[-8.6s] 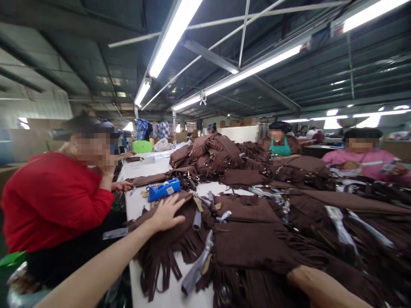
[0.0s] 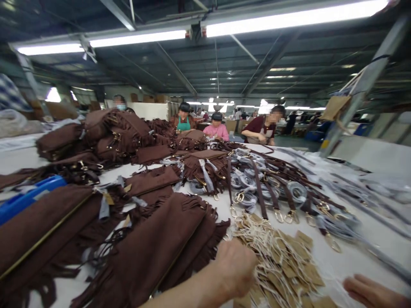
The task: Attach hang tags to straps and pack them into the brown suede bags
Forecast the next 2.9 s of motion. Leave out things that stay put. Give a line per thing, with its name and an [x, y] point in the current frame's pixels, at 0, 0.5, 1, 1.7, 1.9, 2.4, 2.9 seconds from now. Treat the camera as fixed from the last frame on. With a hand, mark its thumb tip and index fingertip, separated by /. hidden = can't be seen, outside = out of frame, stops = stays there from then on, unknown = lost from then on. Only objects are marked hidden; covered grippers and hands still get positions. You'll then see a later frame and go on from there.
coiled strap in plastic wrap: [246, 198] [246, 198] [246, 198] [248, 183] [231, 181] [237, 191] [242, 197]
kraft hang tag with string: hidden [239, 253] [306, 230] [277, 242] [270, 245] [250, 254] [252, 256]
left hand: [245, 275]/[247, 275] [230, 277]/[231, 289] [240, 211]/[241, 220] [243, 193]/[244, 190] [231, 186]/[227, 184] [235, 196]/[237, 195] [244, 202]/[244, 199]

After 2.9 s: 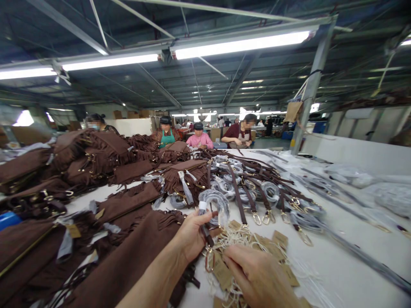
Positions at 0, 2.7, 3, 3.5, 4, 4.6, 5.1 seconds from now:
brown suede fringed bag: [132, 261] [126, 271] [121, 274] [118, 260] [114, 263] [96, 286] [112, 278]
coiled strap in plastic wrap: [213, 208] outside stops
left hand: [213, 213]/[214, 210] outside outside outside/[81, 303] outside [86, 292]/outside outside

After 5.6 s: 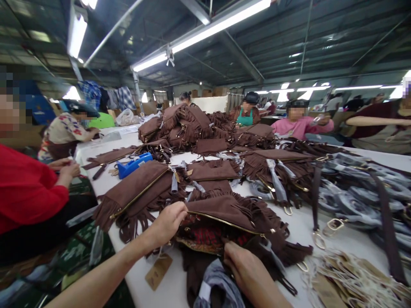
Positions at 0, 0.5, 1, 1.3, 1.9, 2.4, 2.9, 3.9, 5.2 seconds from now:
brown suede fringed bag: [218, 222] [212, 224] [209, 222] [209, 218] [213, 220] [213, 219] [214, 222] [220, 221] [217, 224]
left hand: [185, 213]/[187, 219] [177, 237]/[192, 231] [182, 230]/[185, 228] [184, 229]/[188, 226] [188, 226]/[186, 228] [188, 226]/[187, 227] [190, 238]/[193, 239] [196, 231]/[195, 237] [194, 235]/[194, 245]
right hand: [230, 259]/[225, 264] [231, 260]/[223, 261] [217, 253]/[223, 264] [200, 232]/[199, 241] [190, 235]/[188, 241] [193, 233]/[197, 246] [191, 237]/[195, 249] [210, 237]/[208, 231] [197, 234]/[200, 238]

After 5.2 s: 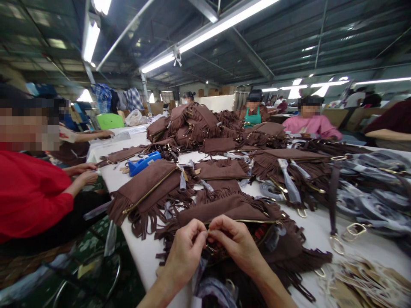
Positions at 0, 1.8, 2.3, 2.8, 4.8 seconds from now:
brown suede fringed bag: [228, 222] [227, 220] [220, 218] [214, 223] [237, 239]
coiled strap in plastic wrap: [215, 293] [255, 269] [222, 243] hidden hidden
left hand: [205, 232]/[205, 241] [200, 225]/[206, 228] [206, 236]/[216, 225] [203, 256]/[217, 247] [173, 273]/[180, 253]
right hand: [208, 231]/[210, 235] [259, 263]/[248, 242] [224, 221]/[226, 218] [244, 235]/[231, 228] unknown

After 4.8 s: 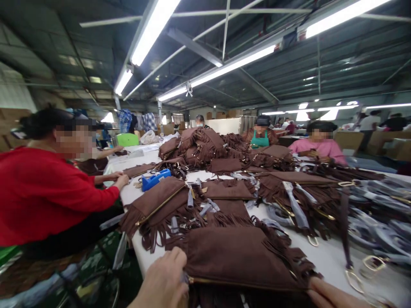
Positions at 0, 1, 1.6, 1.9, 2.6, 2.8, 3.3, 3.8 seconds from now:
brown suede fringed bag: [241, 257] [160, 191] [155, 192] stops
brown suede fringed bag: [238, 299] [240, 257] [238, 259] [244, 237] [231, 253] [231, 253] [230, 245] [234, 245]
left hand: [179, 285]/[186, 267] [150, 200]/[155, 203] [200, 225]/[197, 225] [197, 195]/[198, 194] [176, 229]/[176, 220] [174, 221]/[174, 216] [181, 231]/[195, 220] [191, 253]/[203, 250]

